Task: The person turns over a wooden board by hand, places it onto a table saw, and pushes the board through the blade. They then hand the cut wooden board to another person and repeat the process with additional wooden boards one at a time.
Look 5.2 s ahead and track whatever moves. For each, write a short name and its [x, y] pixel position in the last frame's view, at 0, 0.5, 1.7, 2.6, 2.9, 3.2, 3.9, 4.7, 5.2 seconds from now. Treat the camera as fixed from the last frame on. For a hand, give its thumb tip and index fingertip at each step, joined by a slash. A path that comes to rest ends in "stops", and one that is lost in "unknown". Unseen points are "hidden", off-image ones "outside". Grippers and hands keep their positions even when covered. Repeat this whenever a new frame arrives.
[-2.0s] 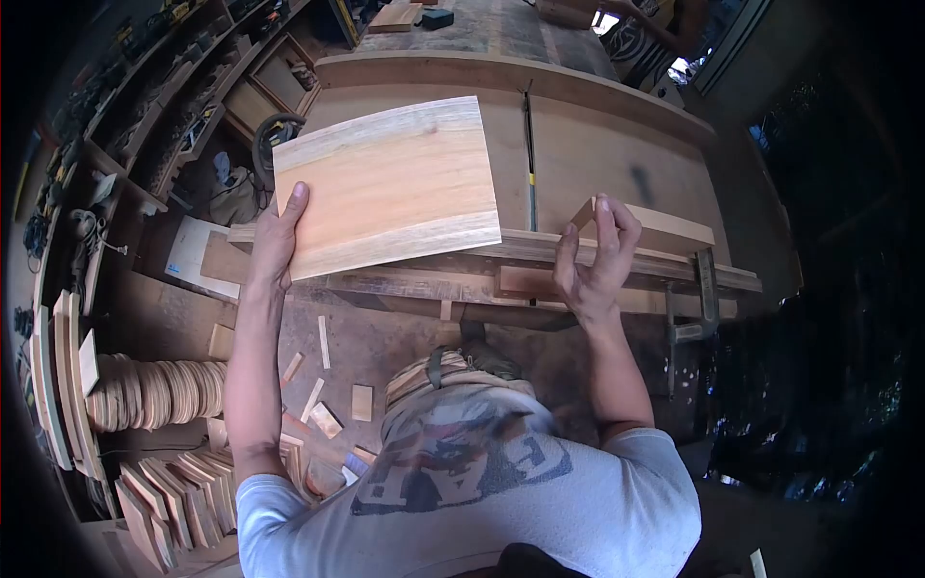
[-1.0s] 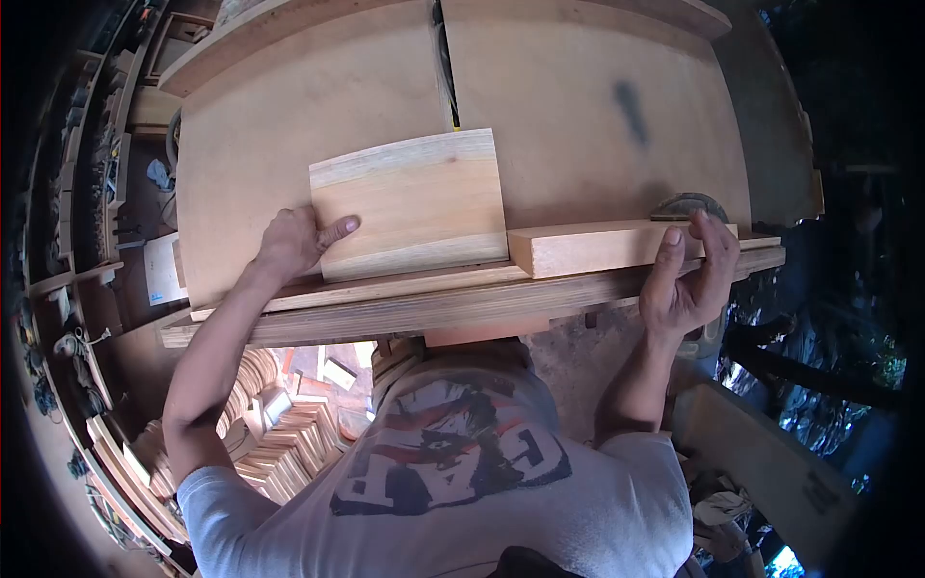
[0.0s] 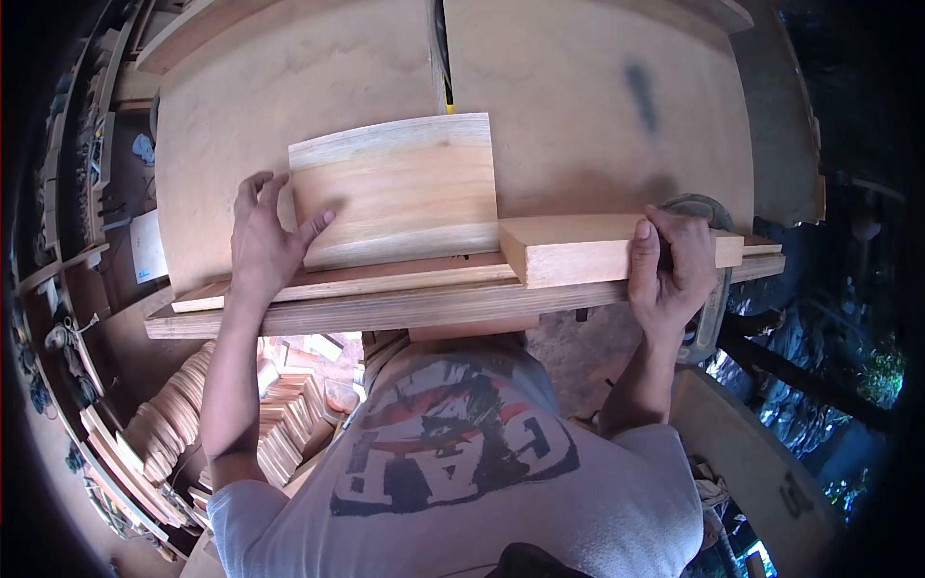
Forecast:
pale wooden board: [396, 191] [403, 190] [392, 190] [374, 51] [371, 10] outside [375, 70] [369, 216] [293, 559]
wooden crosscut sled with clamped stop block: [449, 107] [449, 107] [444, 109] outside outside outside [425, 0] [416, 114] [267, 546]
left hand: [326, 214]/[280, 168] [353, 200]/[314, 132] [327, 329]/[357, 261] [296, 171]/[340, 96] [297, 117]/[340, 45] [304, 59]/[340, 8] [311, 204]/[340, 118] [288, 263]/[279, 203] [245, 523]/[223, 573]
right hand: [641, 221]/[648, 211] [647, 220]/[648, 211] [603, 267]/[600, 279] [592, 84]/[598, 105] [577, 30]/[584, 44] outside [591, 124]/[597, 139] [591, 269]/[597, 287] [488, 571]/outside

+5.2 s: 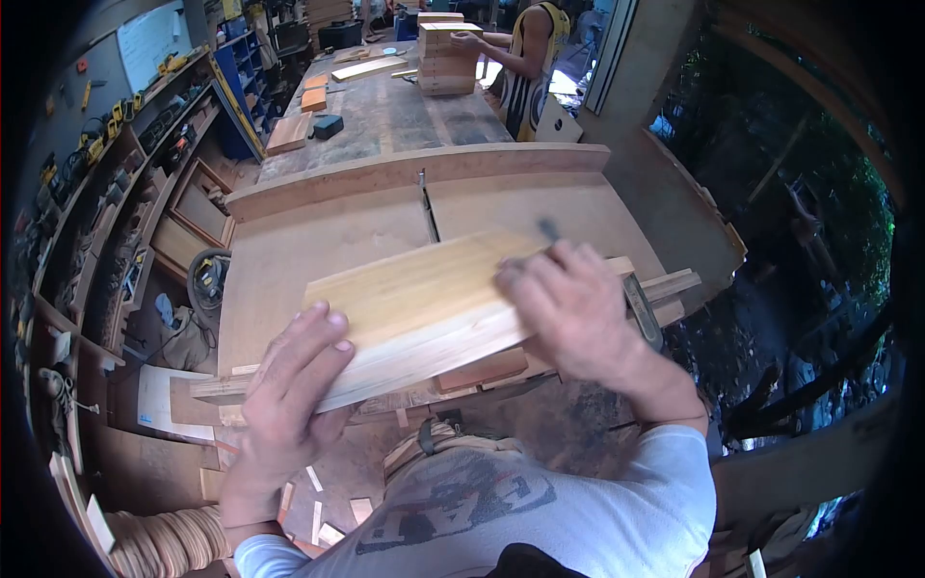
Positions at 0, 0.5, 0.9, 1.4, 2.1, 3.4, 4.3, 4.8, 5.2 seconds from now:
pale wooden board: [422, 311] [566, 171] [544, 173] [543, 172] [541, 171] [586, 91] stops
reddish wavy-grained wooden board: hidden hidden hidden hidden hidden outside [503, 69] [571, 67] [439, 226]
left hand: [346, 390]/[348, 341] [291, 360]/[279, 349] [300, 351]/[297, 358] [300, 354]/[298, 357] [303, 356]/[299, 356] [303, 359]/[299, 356] [301, 357]/[297, 355] [303, 300]/[295, 287] [367, 296]/[333, 244]
right hand: [519, 298]/[513, 280] [608, 186]/[612, 164] [576, 178]/[577, 157] [562, 174]/[556, 147] [557, 169]/[555, 149] [554, 78]/[571, 50] [519, 75]/[519, 59] [648, 55]/[637, 67] [566, 249]/[561, 201]

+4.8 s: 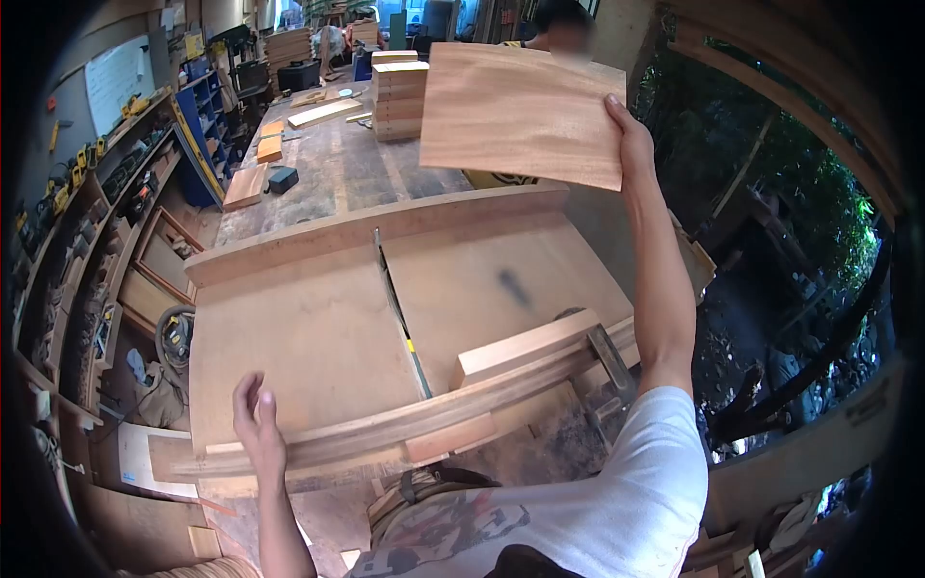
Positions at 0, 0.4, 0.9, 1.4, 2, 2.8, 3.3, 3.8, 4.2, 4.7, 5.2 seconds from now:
reddish wavy-grained wooden board: [523, 116] [382, 338] [303, 491] [305, 493] [318, 439] [319, 367] [380, 377] [385, 377] [383, 361] [380, 374] [385, 370]
left hand: [263, 391]/[253, 375] [319, 407]/[279, 352] [221, 495]/[212, 511] [217, 486]/[214, 506] [231, 458]/[248, 439] [245, 362]/[261, 365] [326, 365]/[330, 386] [343, 387]/[314, 404] [363, 405]/[314, 385] [352, 461]/[334, 404] [347, 456]/[348, 413]
right hand: [607, 96]/[594, 109] [516, 366]/[510, 308] [422, 462]/[416, 481] [417, 467]/[416, 493] [380, 394]/[389, 393] [481, 327]/[478, 297] [568, 300]/[569, 292] [534, 312]/[536, 303] [524, 352]/[519, 339] [509, 369]/[509, 371] [509, 371]/[511, 372]

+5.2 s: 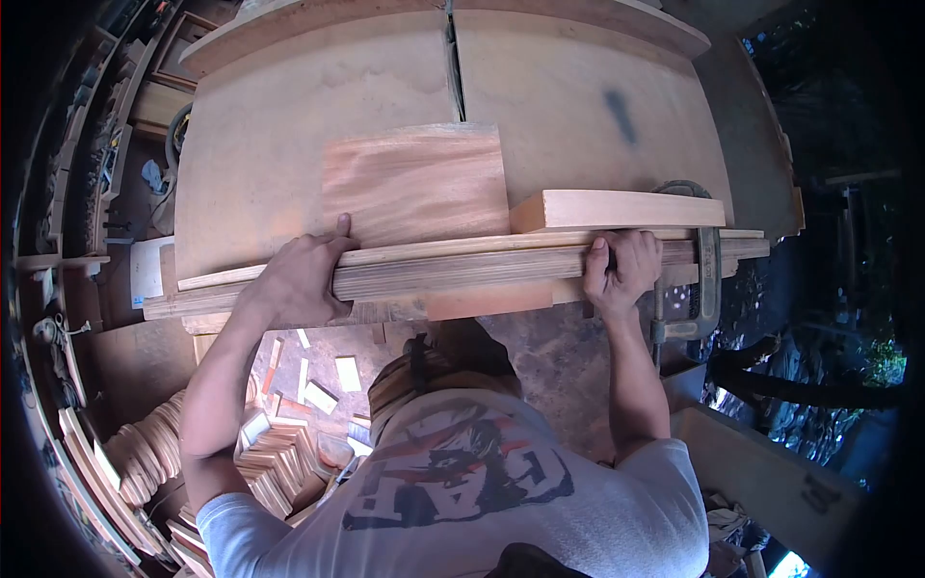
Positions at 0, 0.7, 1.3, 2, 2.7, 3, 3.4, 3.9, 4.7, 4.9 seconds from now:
reddish wavy-grained wooden board: [416, 185] [412, 157] [410, 83] [411, 28] outside [411, 33] [413, 176] [393, 201] [362, 412] [428, 347]
wooden crosscut sled with clamped stop block: [461, 116] [459, 99] [451, 46] [448, 3] outside [451, 8] [458, 103] [461, 114] [455, 136] [455, 136]
left hand: [338, 305]/[352, 237] [328, 274]/[354, 213] [321, 185]/[344, 143] [323, 102]/[347, 76] [334, 60]/[353, 41] [330, 117]/[347, 82] [338, 296]/[348, 229] [333, 206]/[305, 146] [221, 361]/[200, 367] [185, 391]/[78, 444]
right hand: [601, 238]/[602, 242] [601, 213]/[599, 210] [587, 130]/[584, 125] [564, 53]/[564, 52] [552, 17]/[555, 19] [570, 66]/[568, 67] [607, 239]/[604, 240] [612, 263]/[606, 261] [536, 430]/[562, 430] [663, 394]/[751, 397]

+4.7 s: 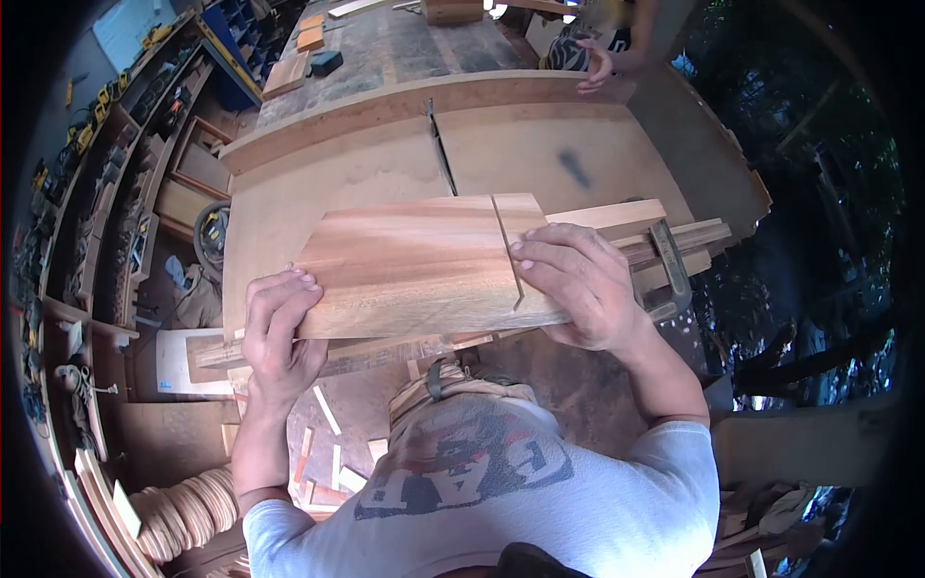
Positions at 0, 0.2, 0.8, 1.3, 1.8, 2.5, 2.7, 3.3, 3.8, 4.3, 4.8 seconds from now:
reddish wavy-grained wooden board: [426, 267] [456, 199] [637, 62] [668, 51] [668, 51] hidden hidden hidden hidden hidden hidden
pinkish straight-grained wooden board: [538, 6] [538, 6] [538, 6] [538, 6] outside [478, 209] [459, 313] [384, 344] [357, 238] [412, 261] [427, 273]
left hand: [311, 311]/[312, 283] [315, 269]/[258, 233] [306, 317]/[282, 300] [306, 309]/[289, 296] [306, 311]/[293, 299] [389, 293]/[334, 259] [348, 355]/[305, 354] [278, 379]/[240, 360] [279, 240]/[281, 232] [368, 234]/[367, 253] [399, 264]/[353, 276]
right hand: [530, 300]/[528, 251] [591, 245]/[607, 193] [666, 91]/[682, 79] [599, 40]/[611, 3] outside [614, 201]/[564, 140] [564, 225]/[508, 209] [445, 288]/[423, 268] [470, 324]/[462, 301] [553, 264]/[551, 248] [579, 245]/[578, 236]

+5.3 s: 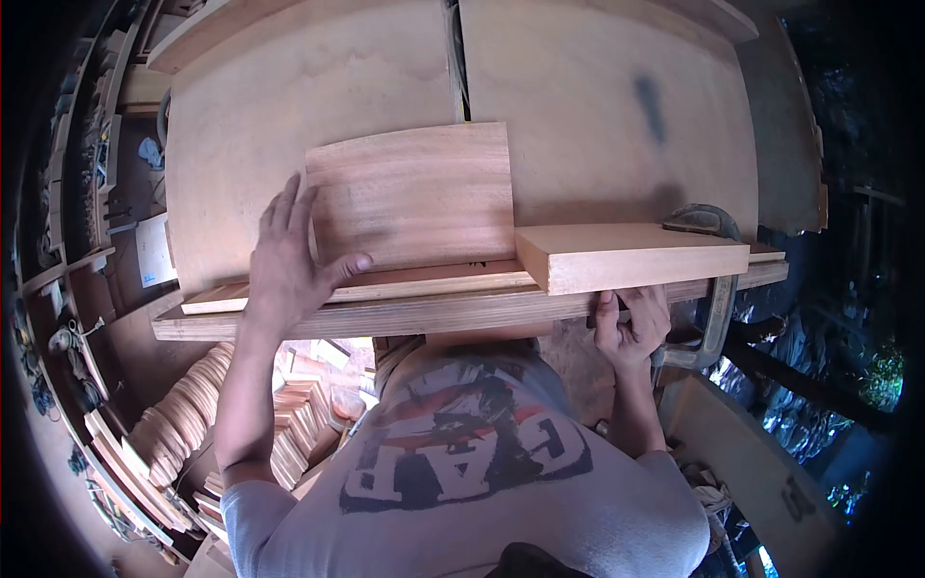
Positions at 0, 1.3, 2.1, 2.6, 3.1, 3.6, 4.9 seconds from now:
pinkish straight-grained wooden board: [412, 197] [404, 134] [396, 30] outside outside [403, 215] [650, 367]
wooden crosscut sled with clamped stop block: [467, 116] [457, 58] outside outside outside [454, 124] outside
left hand: [367, 260]/[309, 185] [325, 268]/[351, 197] [311, 144]/[344, 87] [317, 52]/[349, 7] [318, 64]/[342, 13] [342, 326]/[332, 241] [356, 516]/outside
right hand: [608, 288]/[613, 279] [615, 196]/[613, 203] [598, 66]/[596, 69] outside outside/[582, 3] [609, 283]/[609, 287] [765, 386]/[795, 398]

